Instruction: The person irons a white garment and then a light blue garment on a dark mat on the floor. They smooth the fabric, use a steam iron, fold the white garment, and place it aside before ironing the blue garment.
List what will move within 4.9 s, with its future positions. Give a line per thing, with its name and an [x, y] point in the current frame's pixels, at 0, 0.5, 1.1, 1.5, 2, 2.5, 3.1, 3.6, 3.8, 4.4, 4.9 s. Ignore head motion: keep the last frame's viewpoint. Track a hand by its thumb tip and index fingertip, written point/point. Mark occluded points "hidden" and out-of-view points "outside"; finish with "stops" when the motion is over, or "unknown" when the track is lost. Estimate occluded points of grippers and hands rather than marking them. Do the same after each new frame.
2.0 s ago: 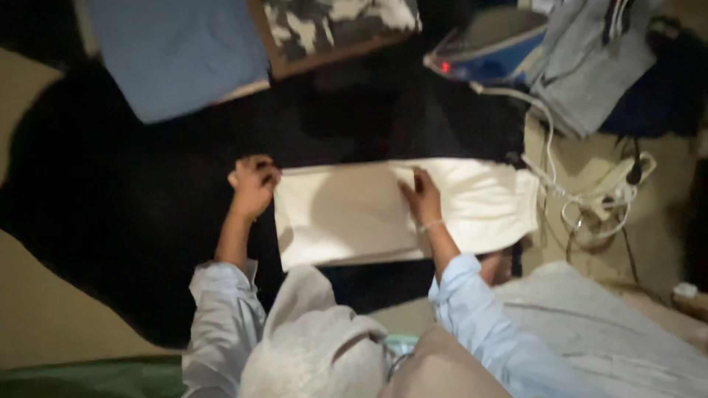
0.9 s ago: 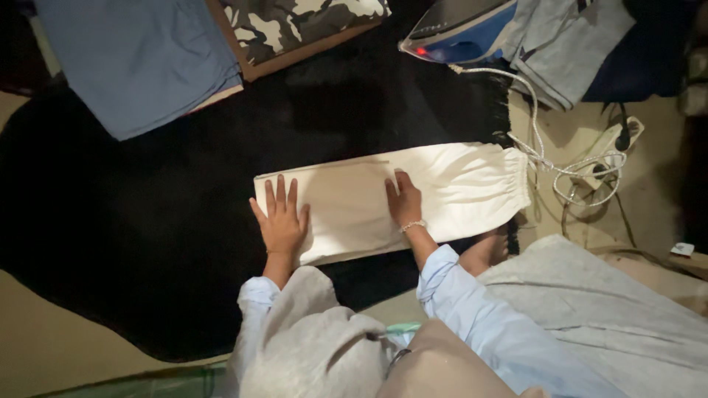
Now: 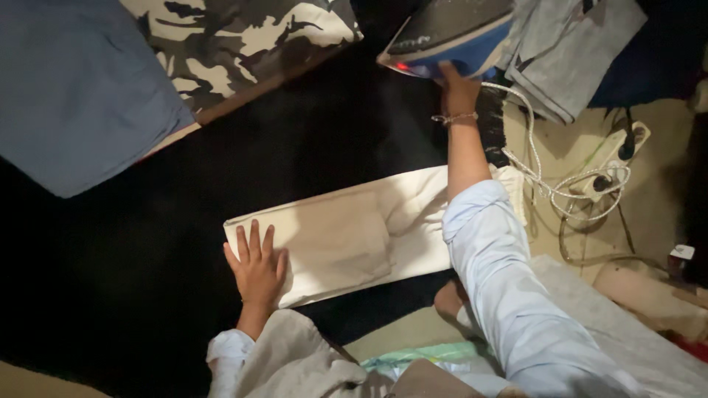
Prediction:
blue steam iron: [451, 40] [446, 40] [450, 42] [448, 44] [479, 42] [476, 38] [467, 45] [450, 53] [460, 46] [483, 38] [484, 39]
right hand: [441, 64]/[457, 52] [438, 64]/[454, 48] [440, 65]/[454, 54] [437, 68]/[458, 50] [475, 63]/[470, 49] [474, 59]/[473, 48] [469, 58]/[471, 50] [438, 79]/[457, 57] [460, 75]/[470, 55] [482, 58]/[491, 39] [483, 56]/[491, 38]

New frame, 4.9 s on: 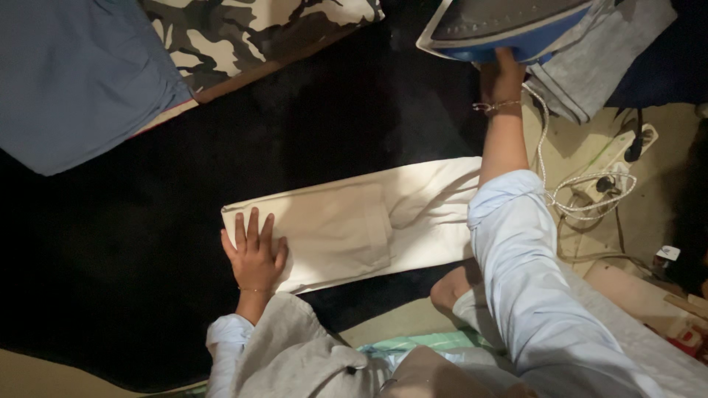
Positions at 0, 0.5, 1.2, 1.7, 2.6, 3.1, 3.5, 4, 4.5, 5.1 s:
blue steam iron: [507, 29] [499, 30] [481, 49] [481, 49] hidden hidden hidden hidden hidden hidden
left hand: [282, 241]/[271, 217] [282, 242]/[271, 217] [284, 242]/[273, 214] [285, 236]/[269, 206] [285, 269]/[264, 243] [298, 279]/[263, 241] [296, 280]/[260, 241] [299, 289]/[294, 252] [236, 242]/[207, 231] [246, 252]/[247, 240]
right hand: [498, 48]/[507, 29] [494, 46]/[501, 28] [480, 79]/[504, 69] [376, 199]/[390, 184] [365, 219]/[359, 199] [360, 230]/[375, 198] [365, 234]/[371, 208] [357, 231]/[372, 204] [336, 218]/[356, 187] [337, 219]/[358, 187]

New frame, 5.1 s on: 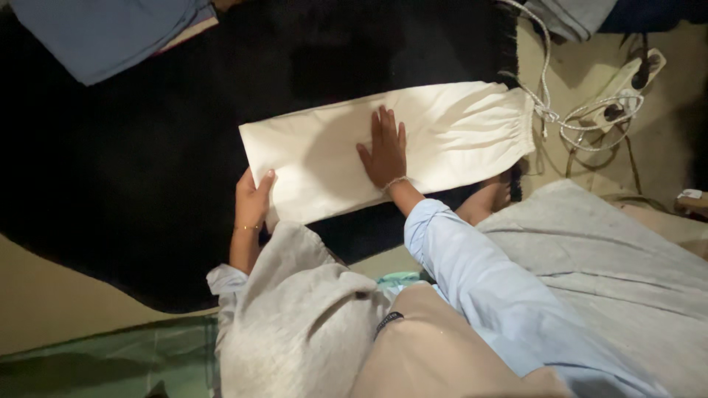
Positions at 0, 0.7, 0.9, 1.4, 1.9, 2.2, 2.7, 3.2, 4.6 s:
white drawstring pants: [385, 148] [308, 164] [338, 142] [377, 131] [378, 130] [374, 129] [376, 124] [376, 124] [383, 125]
left hand: [272, 172]/[273, 164] [214, 211]/[195, 182] [321, 175]/[294, 125] [300, 104]/[297, 86] [355, 180]/[356, 153] [359, 193]/[362, 164] [323, 138]/[307, 99] [322, 131]/[306, 99] [352, 200]/[353, 189]
right hand: [358, 146]/[378, 113] [274, 163]/[282, 125] [346, 137]/[322, 108] [450, 128]/[453, 121] [496, 161]/[502, 162] [443, 127]/[435, 119] [335, 131]/[352, 94] [393, 97]/[408, 79] [463, 124]/[468, 121]

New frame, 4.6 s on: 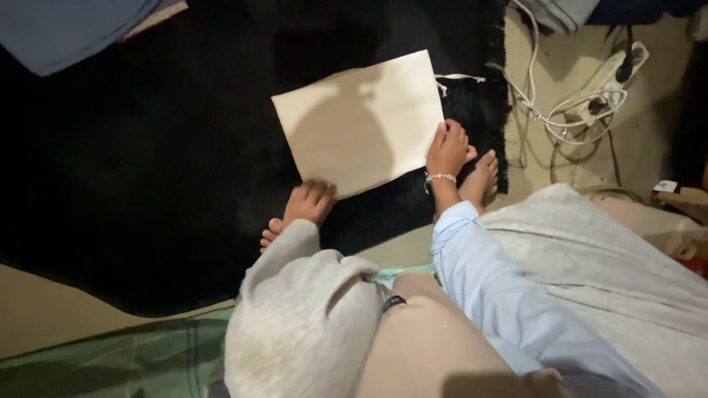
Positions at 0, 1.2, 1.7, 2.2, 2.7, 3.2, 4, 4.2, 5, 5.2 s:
white drawstring pants: [363, 124] [354, 122] [354, 122] [379, 130] [371, 139] [280, 163] [140, 179] [130, 174] [77, 177] [77, 177]
light blue shorts: [69, 25] [69, 25] [69, 25] [69, 25] [69, 25] [69, 25] [69, 25] [69, 25] [69, 25] outside
left hand: [333, 199]/[333, 188] [335, 186]/[339, 164] [339, 191]/[338, 158] [334, 121]/[336, 91] [325, 120]/[320, 108] [244, 220]/[239, 189] [211, 231]/[194, 229] [204, 233]/[183, 237] [61, 59]/[28, 69] [32, 56]/[28, 75]
right hand: [441, 125]/[446, 122] [381, 108]/[388, 80] [367, 101]/[376, 68] [386, 174]/[390, 176] [373, 181]/[371, 177] [352, 167]/[341, 144] [212, 141]/[206, 99] [247, 147]/[245, 126] [272, 148]/[270, 144] [277, 153]/[273, 148]

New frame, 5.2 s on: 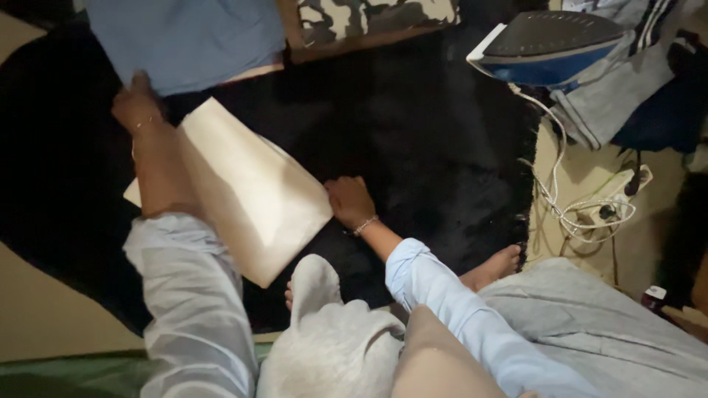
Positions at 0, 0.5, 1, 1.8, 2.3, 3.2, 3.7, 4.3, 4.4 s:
white drawstring pants: [238, 188] [238, 188] [238, 188] [235, 194] [232, 147] outside [176, 37] [219, 206] [207, 193]
light blue shorts: [186, 39] [195, 58] [431, 164] [468, 191] stops
left hand: [142, 75]/[128, 89] [256, 137]/[247, 124] [309, 255]/[312, 253] [243, 227]/[231, 223] [214, 180]/[180, 163] [155, 92]/[125, 89] [171, 111]/[166, 113] [240, 231]/[236, 202] [212, 207]/[208, 176]
right hand: [331, 196]/[326, 191] [349, 176]/[334, 175] [498, 162]/[492, 162] [298, 188]/[311, 153] [304, 147]/[285, 118] [273, 85]/[287, 59] [283, 89]/[281, 88] [329, 173]/[317, 163] [333, 142]/[316, 123]

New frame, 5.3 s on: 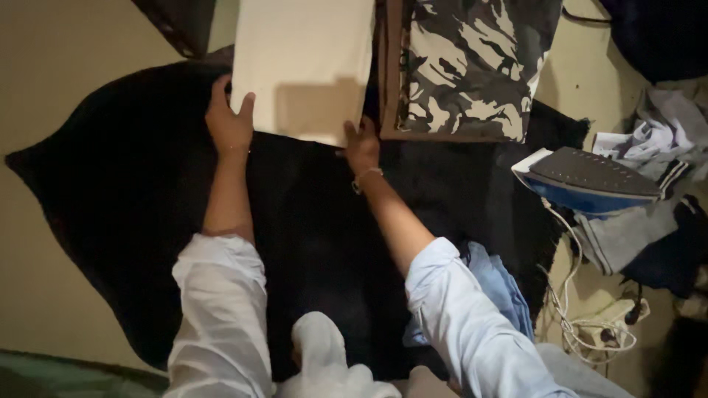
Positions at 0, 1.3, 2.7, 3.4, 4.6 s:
white drawstring pants: [303, 61] [399, 190] stops
light blue shorts: [494, 290] outside [463, 331] [383, 251] [384, 251]
left hand: [251, 94]/[226, 72] [292, 352]/[274, 327] [349, 383]/[367, 367] [280, 286]/[270, 284] [285, 315]/[276, 313]
right hand: [344, 122]/[356, 116] [613, 373]/[618, 339] [587, 345]/[600, 337] [475, 271]/[473, 274] [555, 215]/[594, 201]

